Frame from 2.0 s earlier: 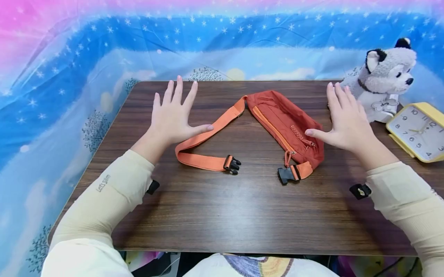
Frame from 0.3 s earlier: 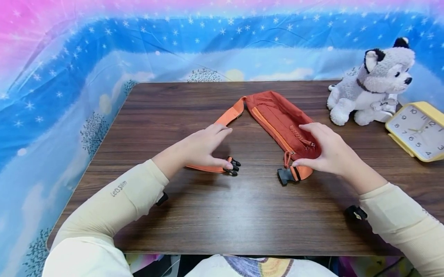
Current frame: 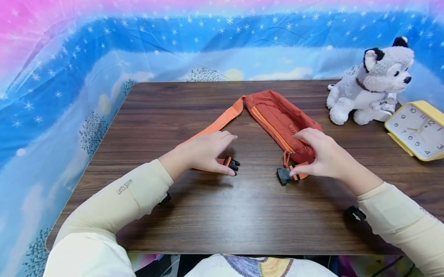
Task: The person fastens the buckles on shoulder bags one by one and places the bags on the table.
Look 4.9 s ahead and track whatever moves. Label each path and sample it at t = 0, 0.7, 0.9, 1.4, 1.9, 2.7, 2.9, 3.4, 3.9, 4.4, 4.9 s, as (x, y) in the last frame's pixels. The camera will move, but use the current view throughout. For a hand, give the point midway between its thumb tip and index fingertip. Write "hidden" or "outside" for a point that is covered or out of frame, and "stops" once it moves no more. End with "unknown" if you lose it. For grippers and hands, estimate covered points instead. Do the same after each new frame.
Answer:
left hand: (231, 154) (228, 166) (227, 166) (226, 165) (225, 165) (224, 161) (223, 161) (224, 159) (228, 158) (231, 157) (234, 156)
right hand: (284, 155) (284, 171) (285, 173) (284, 174) (285, 175) (284, 170) (283, 169) (284, 166) (283, 164) stops

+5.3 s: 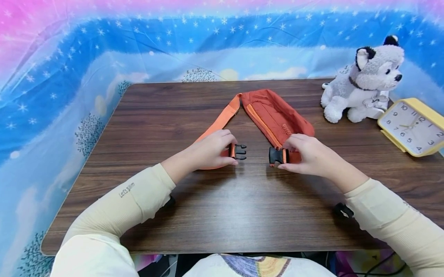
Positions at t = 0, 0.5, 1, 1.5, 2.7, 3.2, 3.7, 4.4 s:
left hand: (232, 154) (237, 153) (243, 154) (245, 154) stops
right hand: (275, 159) (275, 158) (274, 159) (273, 160) (268, 159) (267, 159) stops

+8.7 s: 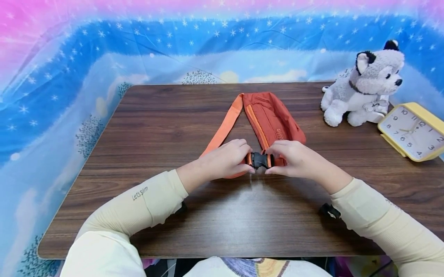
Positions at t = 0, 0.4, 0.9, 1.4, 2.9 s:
left hand: (247, 162) (247, 163) (248, 163) (247, 164) (241, 177)
right hand: (260, 163) (260, 164) (260, 164) (259, 165) (254, 177)

